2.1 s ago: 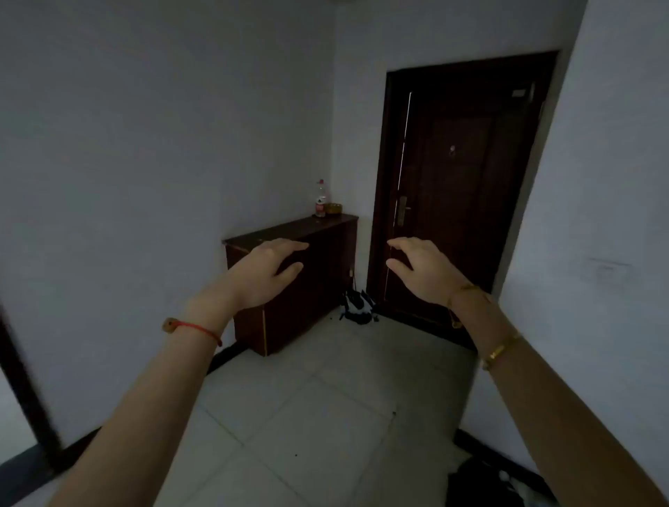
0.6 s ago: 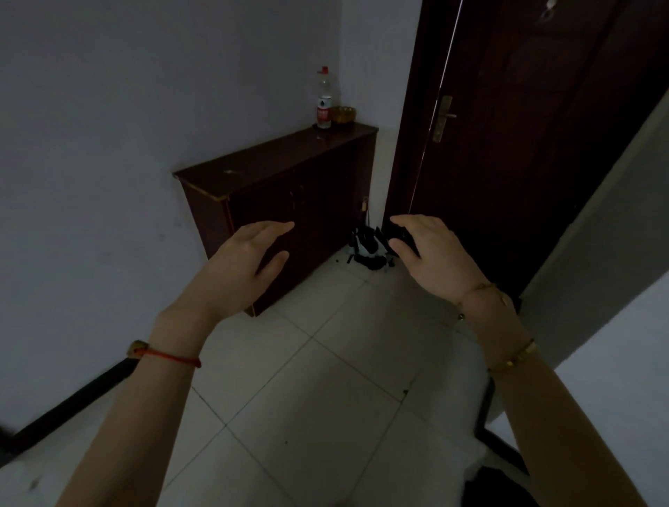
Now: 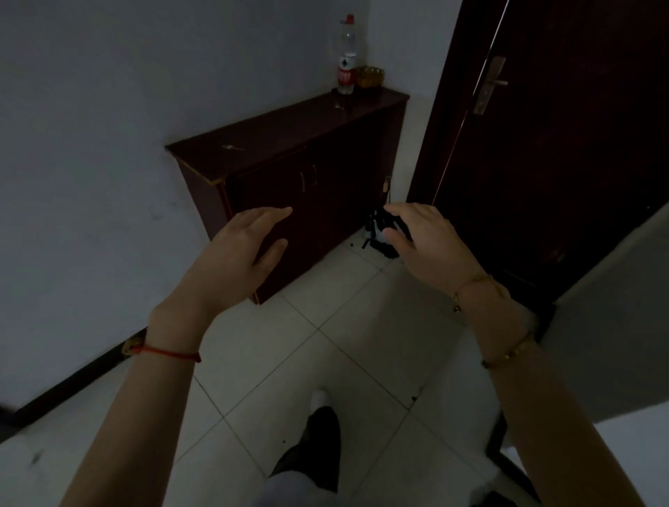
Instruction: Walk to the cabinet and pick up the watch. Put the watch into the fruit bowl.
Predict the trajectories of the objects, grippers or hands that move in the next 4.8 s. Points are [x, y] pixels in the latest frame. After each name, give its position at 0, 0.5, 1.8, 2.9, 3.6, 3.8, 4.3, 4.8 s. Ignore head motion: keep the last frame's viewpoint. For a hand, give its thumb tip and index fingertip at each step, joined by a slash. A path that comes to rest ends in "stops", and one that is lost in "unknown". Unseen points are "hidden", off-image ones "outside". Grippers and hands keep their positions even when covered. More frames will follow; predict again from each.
large brass-colored key: [231, 147] [231, 147] [231, 147] [231, 147] [233, 148] [230, 142] [234, 128] [264, 115]
left hand: [284, 241]/[290, 205] [283, 158]/[286, 135] [243, 102]/[239, 92] [224, 137]/[223, 137] [225, 141]/[223, 140] [226, 140]/[222, 139] [236, 128]/[235, 129] [263, 116]/[263, 115]
right hand: [387, 228]/[388, 207] [355, 147]/[357, 136] [276, 86]/[272, 83] [227, 137]/[222, 136] [225, 143]/[224, 140] [223, 136]/[222, 131] [230, 118]/[231, 118] [264, 102]/[263, 105]

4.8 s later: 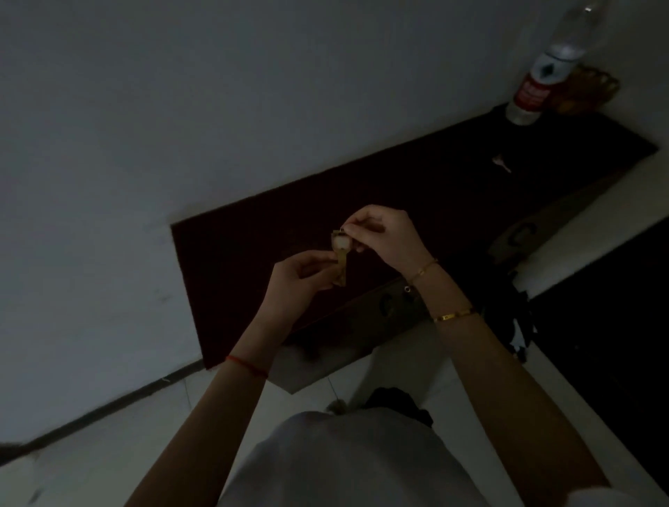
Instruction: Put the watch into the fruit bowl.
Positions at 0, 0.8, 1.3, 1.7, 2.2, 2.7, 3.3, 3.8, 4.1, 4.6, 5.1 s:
large brass-colored key: [342, 252] [594, 266] outside outside [648, 119] [632, 78] [592, 72] [563, 95] stops
left hand: [336, 270]/[339, 258] [591, 285]/[588, 274] outside outside [652, 126]/[646, 124] [642, 80]/[632, 79] [601, 69]/[595, 71] [587, 74]/[588, 74] [584, 78]/[587, 77] [594, 84]/[593, 80] [560, 120]/[553, 114]
right hand: [348, 227]/[346, 228] [619, 247]/[614, 249] outside outside [661, 105]/[667, 105] [644, 62]/[638, 68] [596, 60]/[592, 67] [572, 82]/[568, 88] [588, 76]/[578, 79] [629, 73]/[620, 68] [590, 108]/[576, 102]

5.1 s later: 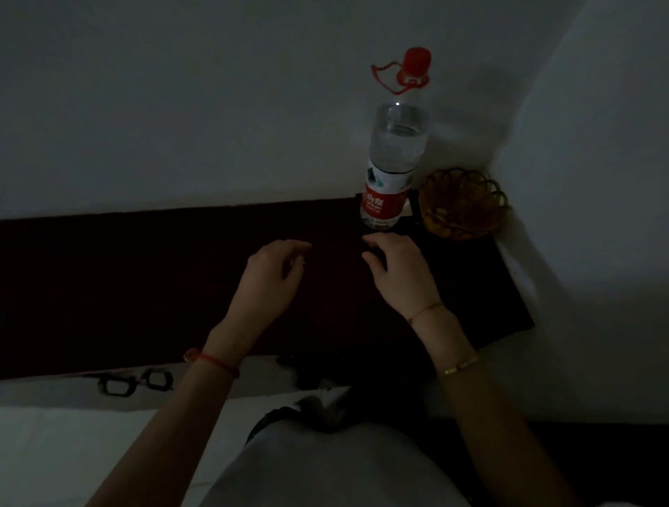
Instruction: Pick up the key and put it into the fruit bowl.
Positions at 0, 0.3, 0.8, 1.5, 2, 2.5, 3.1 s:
small silver key: [298, 269] [298, 269] [298, 269] [279, 244] [331, 255] [430, 241] [476, 200]
left hand: [299, 258]/[308, 245] [253, 274]/[262, 258] [252, 281]/[261, 268] [275, 261]/[279, 251] [321, 266]/[326, 265] [425, 254]/[429, 255] [471, 208]/[470, 201]
right hand: [367, 252]/[365, 236] [318, 263]/[317, 248] [300, 260]/[300, 257] [284, 231]/[283, 231] [339, 240]/[339, 238] [447, 232]/[447, 231] [484, 189]/[483, 188]

